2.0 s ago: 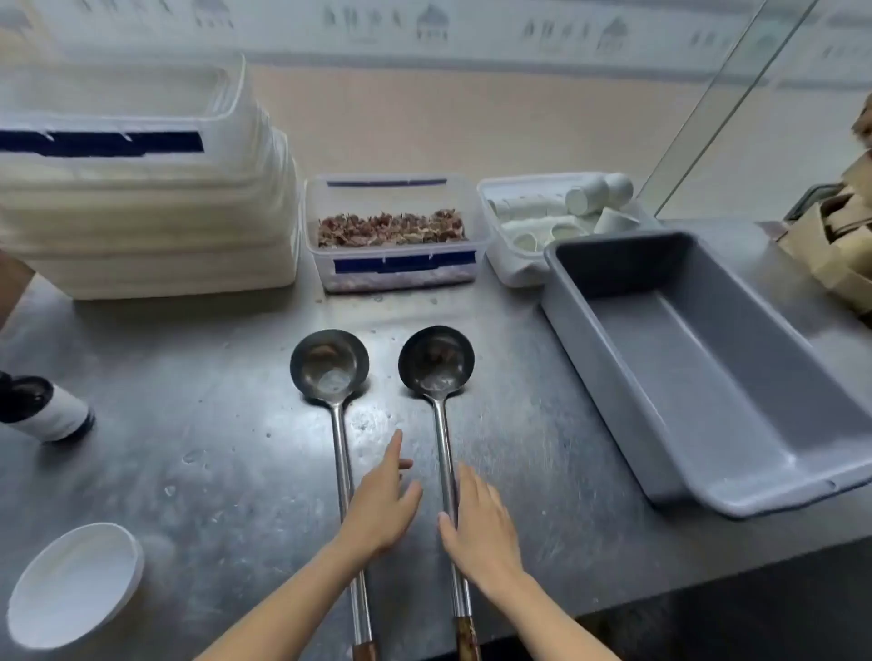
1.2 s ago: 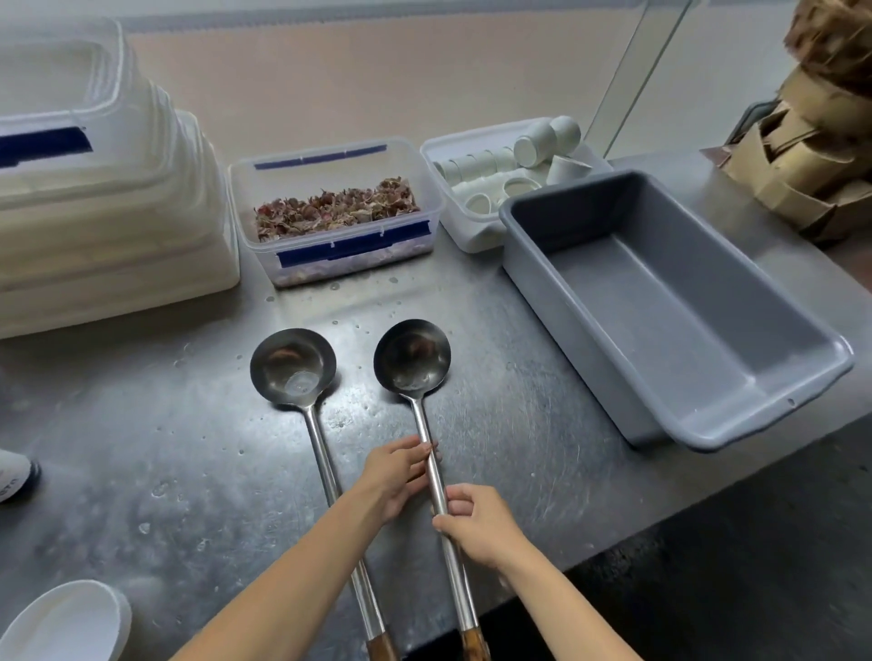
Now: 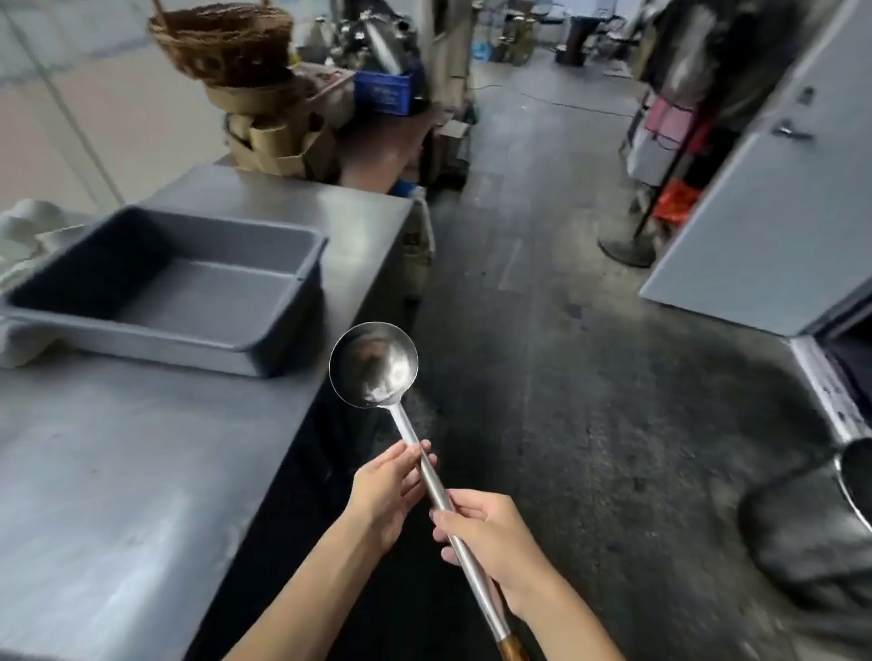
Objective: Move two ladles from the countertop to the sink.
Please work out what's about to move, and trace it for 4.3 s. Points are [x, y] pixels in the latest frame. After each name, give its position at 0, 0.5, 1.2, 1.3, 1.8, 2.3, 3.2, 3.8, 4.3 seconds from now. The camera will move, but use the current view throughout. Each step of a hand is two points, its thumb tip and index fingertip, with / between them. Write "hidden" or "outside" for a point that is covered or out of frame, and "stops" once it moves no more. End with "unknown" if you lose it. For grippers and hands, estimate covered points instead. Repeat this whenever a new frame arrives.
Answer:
steel ladle with dark wooden handle: [411, 439] [682, 526] outside outside outside outside outside outside outside
left hand: [420, 452]/[426, 443] [685, 538]/[702, 554] outside outside outside outside outside outside outside
right hand: [436, 522]/[427, 502] [687, 602]/[681, 623] outside outside outside outside outside outside outside

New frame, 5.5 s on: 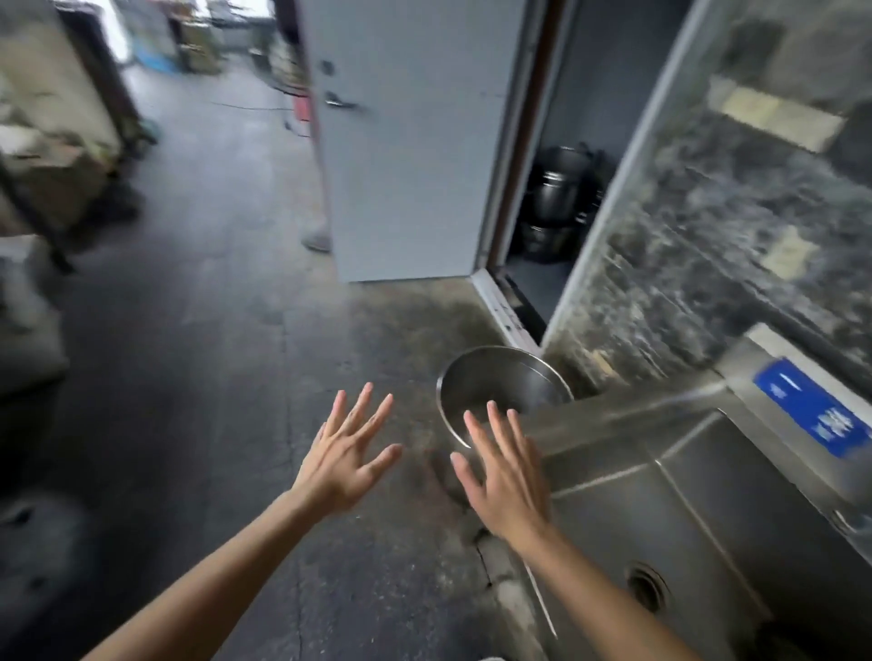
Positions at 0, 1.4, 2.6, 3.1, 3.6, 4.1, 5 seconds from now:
right hand: [456, 456]/[467, 417] outside unknown

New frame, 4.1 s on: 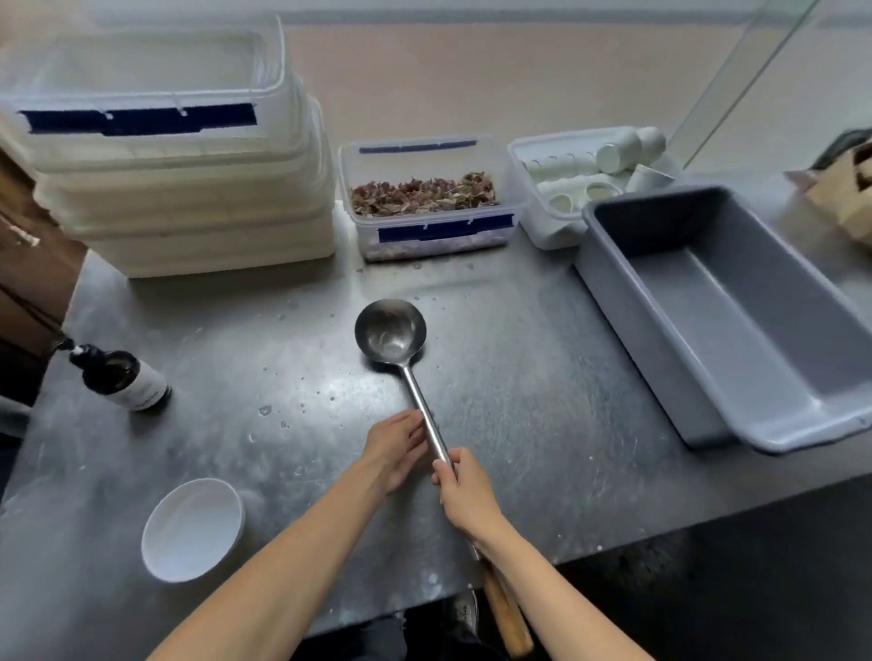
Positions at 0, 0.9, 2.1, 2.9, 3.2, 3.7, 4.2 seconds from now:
steel ladle with light wooden handle: [424, 409] [656, 584] hidden hidden hidden hidden hidden
left hand: [424, 420]/[432, 419] [645, 601]/[652, 596] outside unknown
right hand: [439, 461]/[439, 468] outside unknown

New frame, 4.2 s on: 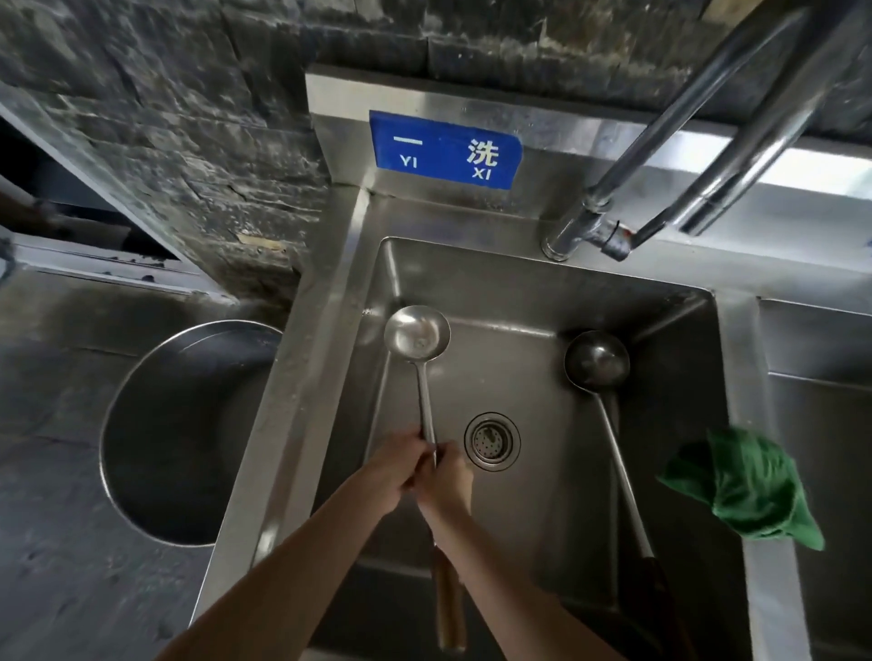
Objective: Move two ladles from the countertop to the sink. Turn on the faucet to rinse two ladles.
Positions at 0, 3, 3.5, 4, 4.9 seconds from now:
steel ladle with dark wooden handle: [620, 463] [620, 463] [620, 463] [620, 463] [618, 437]
right hand: [433, 454]/[429, 459] [664, 224]/[643, 226] [652, 226]/[641, 231] [663, 315]/[661, 303] [608, 463]/[619, 449]

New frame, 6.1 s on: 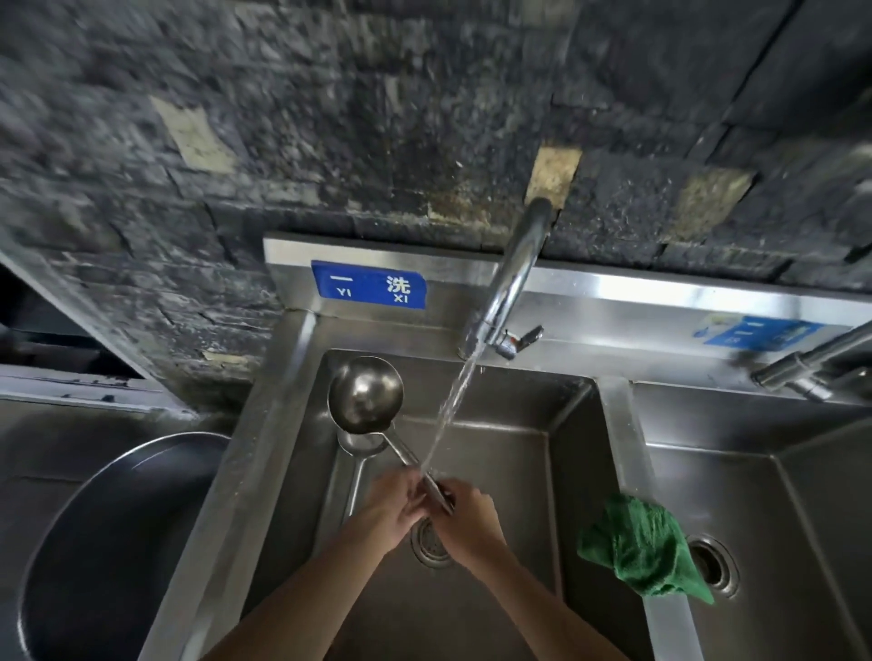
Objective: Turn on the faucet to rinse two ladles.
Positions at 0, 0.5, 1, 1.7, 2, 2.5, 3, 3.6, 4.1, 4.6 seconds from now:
steel ladle with dark wooden handle: [406, 457] [360, 409] [374, 409] [392, 440] [410, 472] [421, 517] [436, 534] [504, 556] [506, 551] [511, 564]
left hand: [426, 477]/[427, 481] [387, 427]/[392, 430] [410, 434]/[407, 425] [425, 462]/[421, 470] [413, 458]/[423, 464] [424, 513]/[435, 512] [379, 508]/[385, 474] [443, 561]/[435, 533] [400, 542]/[407, 524] [398, 534]/[412, 489]
right hand: [433, 500]/[426, 501] [378, 440]/[385, 465] [390, 446]/[397, 466] [410, 472]/[417, 487] [423, 499]/[435, 514] [430, 529]/[430, 511] [445, 542]/[426, 507] [461, 544]/[456, 537] [461, 540]/[444, 534] [449, 556]/[441, 547]

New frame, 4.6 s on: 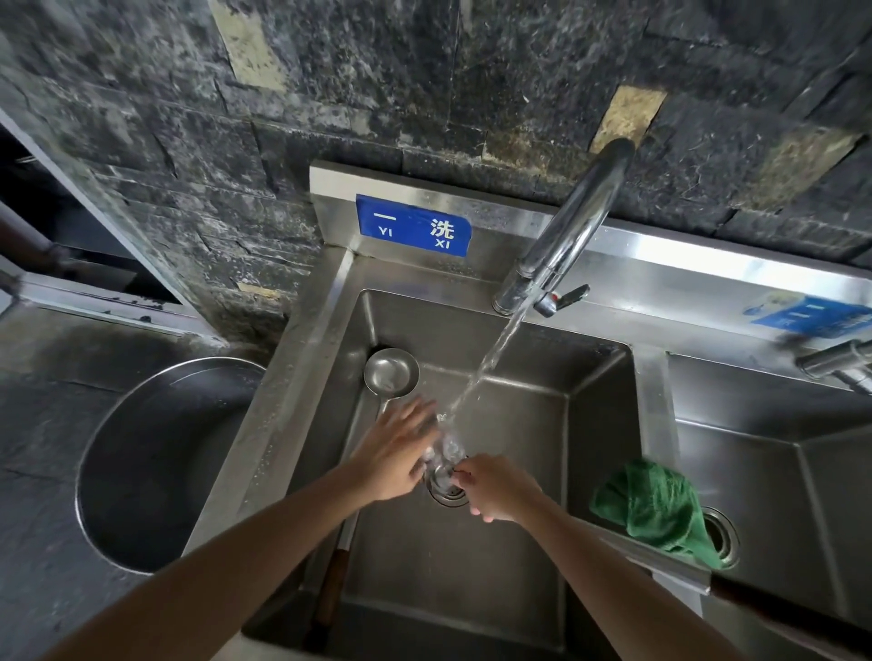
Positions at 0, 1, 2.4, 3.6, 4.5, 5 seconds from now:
steel ladle with dark wooden handle: [531, 507] [452, 467] [457, 465] [488, 477] [570, 492] [572, 484]
left hand: [421, 469]/[438, 429] [445, 440]/[447, 459] [432, 470]/[445, 433] [464, 490]/[485, 446] [585, 541]/[584, 537] [581, 531]/[579, 514]
right hand: [470, 494]/[462, 485] [458, 475]/[452, 492] [461, 475]/[456, 485] [490, 508]/[494, 499] [561, 448]/[561, 451] [560, 461]/[570, 445]

